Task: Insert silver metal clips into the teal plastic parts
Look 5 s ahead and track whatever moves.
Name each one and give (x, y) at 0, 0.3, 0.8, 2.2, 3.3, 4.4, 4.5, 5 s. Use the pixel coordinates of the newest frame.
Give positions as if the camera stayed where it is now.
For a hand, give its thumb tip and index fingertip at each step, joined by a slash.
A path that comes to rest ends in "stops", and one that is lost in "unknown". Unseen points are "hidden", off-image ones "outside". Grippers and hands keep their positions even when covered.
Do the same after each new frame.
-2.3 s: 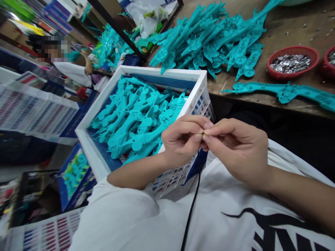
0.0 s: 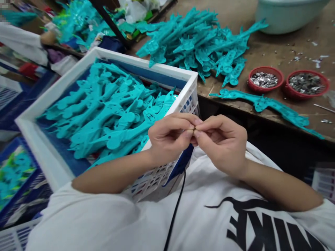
left hand: (202, 134)/(196, 133) (202, 135)/(197, 134) (203, 137)/(197, 134) (201, 142)/(197, 141) (205, 148)/(198, 148) (205, 149)/(197, 149) stops
right hand: (182, 137)/(195, 137) (185, 139)/(196, 139) (182, 140)/(196, 137) (193, 141)/(198, 145) (195, 147)/(200, 153) (195, 147)/(198, 155) (195, 148)/(197, 156) (197, 148)/(197, 158)

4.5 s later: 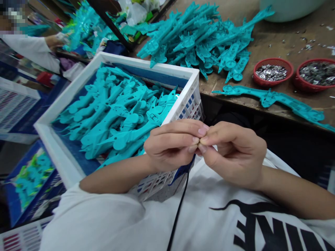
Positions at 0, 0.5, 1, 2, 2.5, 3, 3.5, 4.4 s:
left hand: (206, 148)/(199, 149) (205, 150)/(199, 151) (208, 149)/(200, 149) (205, 133)/(206, 134) (209, 131)/(211, 132) (207, 130)/(212, 134) (208, 131)/(214, 131) unknown
right hand: (197, 147)/(198, 157) (198, 148)/(198, 159) (198, 145)/(202, 155) (214, 122)/(199, 130) (206, 125)/(197, 129) (208, 125)/(209, 135) (217, 107)/(217, 115) unknown

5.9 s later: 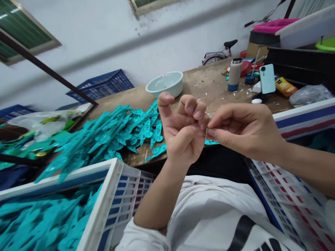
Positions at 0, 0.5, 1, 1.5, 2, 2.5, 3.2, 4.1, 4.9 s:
left hand: (207, 130)/(171, 101) (211, 124)/(182, 106) (207, 126)/(187, 113) (208, 122)/(208, 124) (204, 126)/(209, 124) (208, 125)/(212, 126) (204, 133)/(208, 130) (205, 132)/(209, 131) (207, 132)/(208, 131)
right hand: (202, 139)/(209, 135) (205, 135)/(208, 134) (193, 141)/(203, 133) (206, 124)/(203, 131) (196, 137)/(209, 135) (200, 136)/(212, 135) (192, 138)/(208, 136) (198, 141)/(209, 139) (201, 140)/(209, 140)

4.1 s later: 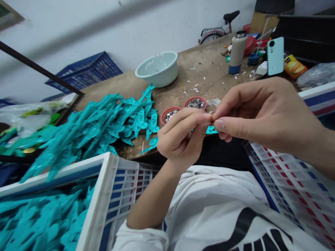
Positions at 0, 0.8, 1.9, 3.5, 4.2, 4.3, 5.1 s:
long teal plastic part: (155, 142) (155, 142) (183, 131) (174, 139) (177, 135) stops
small screwdriver with clear handle: hidden (211, 113) hidden (211, 108) (215, 116) (215, 116) (197, 95)
left hand: (210, 120)/(215, 118) (213, 119)/(213, 118) (177, 157)/(186, 144) (176, 153)/(186, 140) (177, 145)/(186, 135) (177, 146)/(186, 136) (177, 146)/(187, 140)
right hand: (202, 131)/(216, 129) (205, 130)/(216, 130) (196, 121)/(195, 124) (206, 109)/(211, 110) (216, 112)/(218, 114) (216, 111)/(217, 114) (189, 104)/(195, 105)

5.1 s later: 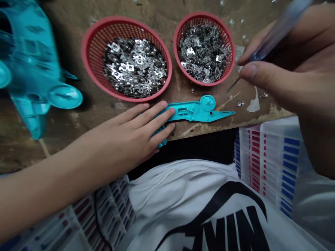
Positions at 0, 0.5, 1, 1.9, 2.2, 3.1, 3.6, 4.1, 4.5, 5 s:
small screwdriver with clear handle: (267, 43) (221, 82) (216, 86) (217, 89) (215, 89) (217, 89) (212, 98) (232, 78) (267, 31) (242, 50)
right hand: (227, 73)/(230, 73) (200, 88)/(198, 89) (197, 94)/(199, 98) (196, 96)/(199, 102) (196, 98)/(200, 104) (193, 97)/(197, 99) (194, 107)/(194, 108) (202, 91)/(209, 90) (227, 49)/(231, 49) (222, 66)/(220, 62)

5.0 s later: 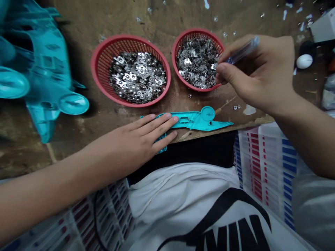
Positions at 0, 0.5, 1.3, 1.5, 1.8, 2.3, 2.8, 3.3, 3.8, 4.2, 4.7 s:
long teal plastic part: (160, 123) (159, 123) (166, 134) (166, 135) (166, 134) (166, 133) (166, 130) (166, 130) (166, 130) (166, 129) (165, 127)
small screwdriver with clear handle: (233, 59) (245, 47) (186, 122) (189, 120) (193, 118) (193, 128) (211, 104) (215, 114) (213, 121) (208, 118) (205, 105)
left hand: (149, 143)/(177, 135) (149, 142)/(177, 135) (158, 152)/(177, 151) (158, 151)/(177, 151) (159, 149)/(177, 151) (158, 149)/(177, 152) (156, 146)/(179, 151) (160, 147)/(175, 150) (160, 147)/(176, 150) (156, 145)/(177, 149) (159, 146)/(175, 148)
right hand: (216, 73)/(214, 70) (213, 54)/(221, 56) (189, 117)/(173, 113) (192, 114)/(186, 114) (200, 109)/(197, 112) (190, 126)/(183, 130) (191, 112)/(190, 111) (193, 119)/(192, 119) (191, 128)/(188, 126) (190, 123)/(192, 124) (190, 122)/(200, 115)

